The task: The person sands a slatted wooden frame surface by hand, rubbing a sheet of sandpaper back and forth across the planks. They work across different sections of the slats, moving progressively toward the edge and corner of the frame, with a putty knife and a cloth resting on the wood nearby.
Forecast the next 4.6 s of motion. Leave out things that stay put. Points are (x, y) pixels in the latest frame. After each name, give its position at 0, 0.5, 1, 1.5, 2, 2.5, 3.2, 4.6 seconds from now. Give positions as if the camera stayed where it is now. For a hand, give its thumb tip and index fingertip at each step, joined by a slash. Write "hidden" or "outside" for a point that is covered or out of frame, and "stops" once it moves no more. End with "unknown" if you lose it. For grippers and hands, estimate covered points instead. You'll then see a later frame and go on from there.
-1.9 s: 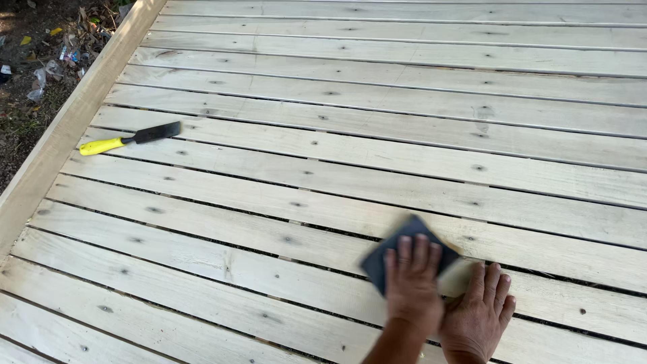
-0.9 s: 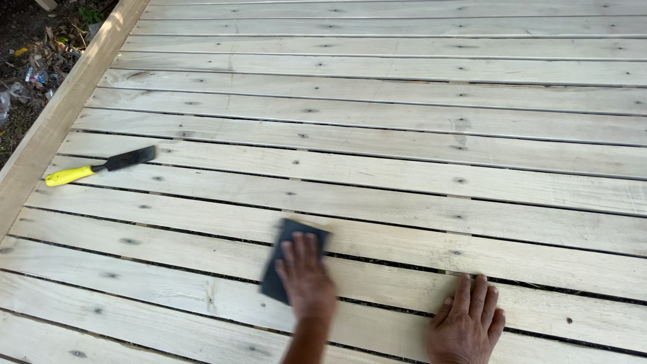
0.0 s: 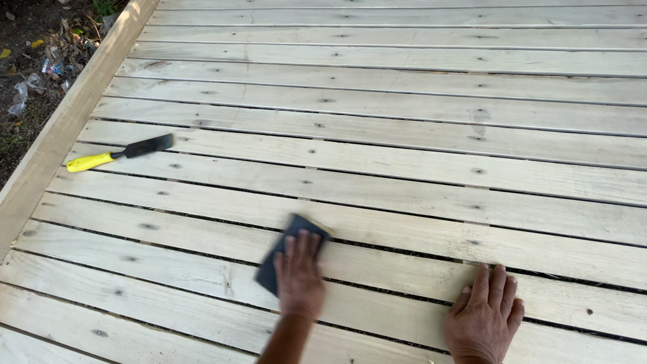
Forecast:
dark gray folded sandpaper: (291, 255) (305, 287) (372, 322) (405, 322) (467, 303) (431, 276) (529, 273) (488, 225)
left hand: (320, 261)/(314, 234) (328, 304)/(331, 269) (395, 350)/(396, 311) (423, 351)/(420, 312) (485, 338)/(487, 290) (460, 290)/(455, 251) (549, 300)/(548, 264) (521, 239)/(511, 209)
right hand: (468, 286)/(489, 265) (468, 287)/(488, 265) (455, 291)/(487, 266) (485, 307)/(510, 281) (550, 322)/(586, 303) (555, 321)/(589, 301) (542, 326)/(609, 303) (590, 262)/(638, 245)

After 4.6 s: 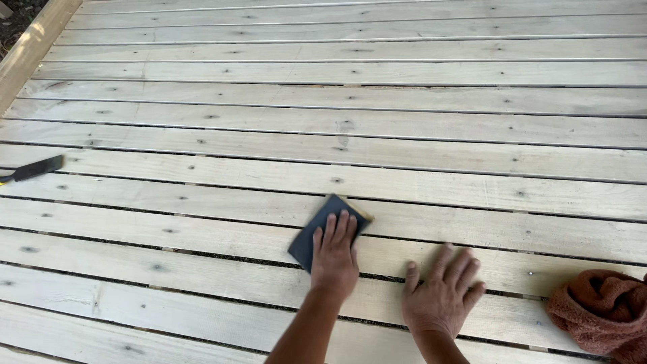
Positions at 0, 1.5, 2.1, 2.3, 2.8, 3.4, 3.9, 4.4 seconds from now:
dark gray folded sandpaper: (328, 233) (235, 207) (228, 176) (246, 207) (308, 228) (241, 209) (226, 184) (386, 197)
left hand: (354, 245)/(350, 217) (262, 205)/(252, 185) (254, 175)/(247, 156) (270, 212)/(265, 184) (327, 231)/(324, 204) (265, 204)/(259, 185) (248, 178)/(242, 159) (394, 214)/(406, 186)
right hand: (412, 263)/(452, 245) (387, 234)/(438, 229) (390, 237)/(438, 232) (391, 230)/(439, 226) (393, 228)/(440, 224) (394, 218)/(438, 213) (393, 217)/(436, 211) (383, 233)/(431, 222)

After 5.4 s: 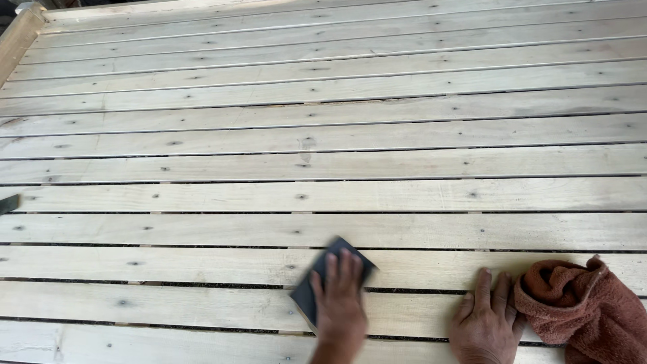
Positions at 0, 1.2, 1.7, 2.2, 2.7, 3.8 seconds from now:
dark gray folded sandpaper: (333, 281) (492, 324) (529, 335) (531, 325) (554, 317) (501, 310)
reddish-brown towel: (581, 308) (581, 308) (581, 308) (562, 290) (627, 199) (632, 152)
tan printed sandpaper sheet: hidden outside outside (558, 357) outside outside
left hand: (347, 290)/(354, 249) (534, 342)/(526, 303) (572, 362)/(569, 320) (570, 355)/(559, 306) (595, 324)/(593, 293) (543, 339)/(532, 292)
right hand: (467, 292)/(489, 269) outside outside outside outside (611, 326)/outside

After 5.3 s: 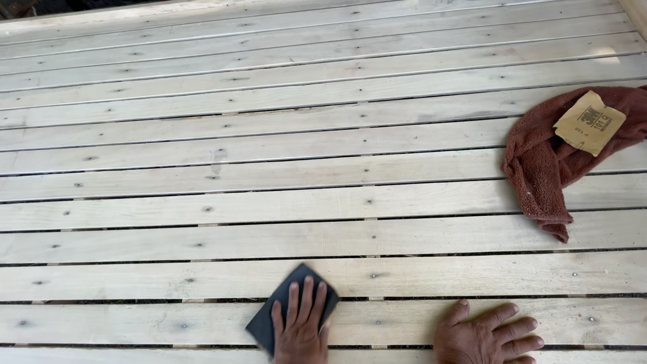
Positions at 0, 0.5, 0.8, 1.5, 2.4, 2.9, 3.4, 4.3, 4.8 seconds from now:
dark gray folded sandpaper: (292, 309) (272, 314) (252, 260) (336, 317) (143, 287) (238, 277) (256, 256) (246, 246) (196, 245)
left hand: (330, 305)/(322, 272) (310, 313)/(300, 274) (289, 258)/(276, 232) (357, 341)/(356, 300) (187, 267)/(177, 245) (263, 287)/(266, 253) (274, 270)/(280, 248) (255, 263)/(272, 262) (206, 260)/(223, 262)
right hand: (464, 299)/(519, 306) (462, 298)/(518, 307) (449, 296)/(517, 309) (427, 299)/(463, 282) (369, 299)/(409, 283) stops

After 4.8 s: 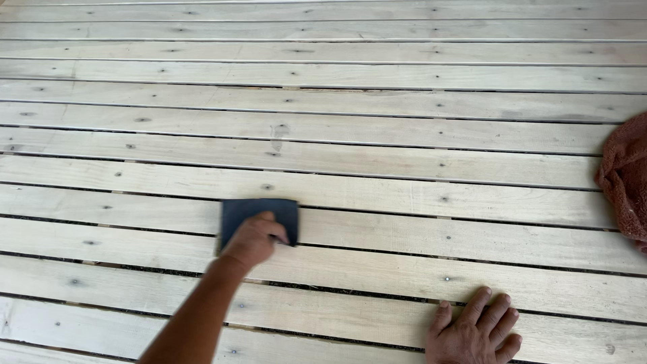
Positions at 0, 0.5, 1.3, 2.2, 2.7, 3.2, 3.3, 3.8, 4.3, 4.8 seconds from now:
dark gray folded sandpaper: (259, 223) (397, 236) (353, 233) (248, 272) (347, 276) (206, 267) (204, 259) (366, 282) (351, 278) (564, 285)
left hand: (268, 240)/(285, 245) (405, 254)/(421, 250) (360, 248)/(377, 249) (264, 284)/(277, 289) (350, 301)/(366, 300) (236, 284)/(232, 259) (239, 274)/(228, 248) (396, 312)/(398, 273) (381, 291)/(376, 257) (606, 308)/(593, 268)
right hand: (445, 299)/(492, 288) (445, 300)/(491, 289) (447, 301)/(490, 291) (446, 304)/(491, 292) (446, 304)/(491, 292) (445, 305)/(491, 293) (445, 306)/(490, 293) (448, 305)/(493, 290) (424, 313)/(425, 274) outside

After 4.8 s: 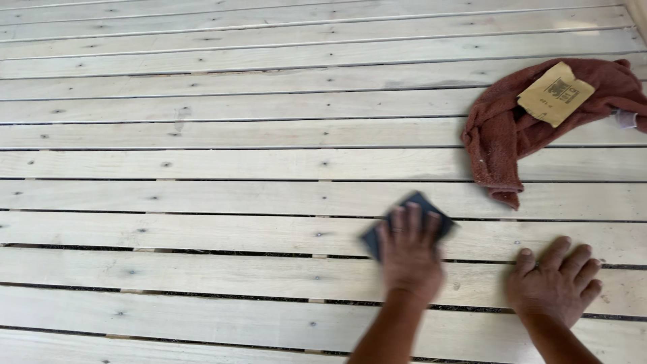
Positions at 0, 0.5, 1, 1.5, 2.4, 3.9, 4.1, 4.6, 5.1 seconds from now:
dark gray folded sandpaper: (407, 229) (343, 209) (423, 168) (378, 180) (393, 203) (408, 205) (493, 223) (459, 214) (472, 203)
left hand: (436, 244)/(431, 211) (368, 208)/(354, 179) (453, 180)/(443, 153) (409, 183)/(397, 159) (430, 212)/(414, 173) (444, 203)/(429, 170) (529, 224)/(502, 191) (489, 200)/(459, 175) (511, 196)/(498, 168)
right hand: (526, 250)/(573, 238) (529, 250)/(576, 235) (529, 248)/(577, 234) (525, 250)/(572, 236) (529, 247)/(576, 232) (634, 265)/outside outside outside outside

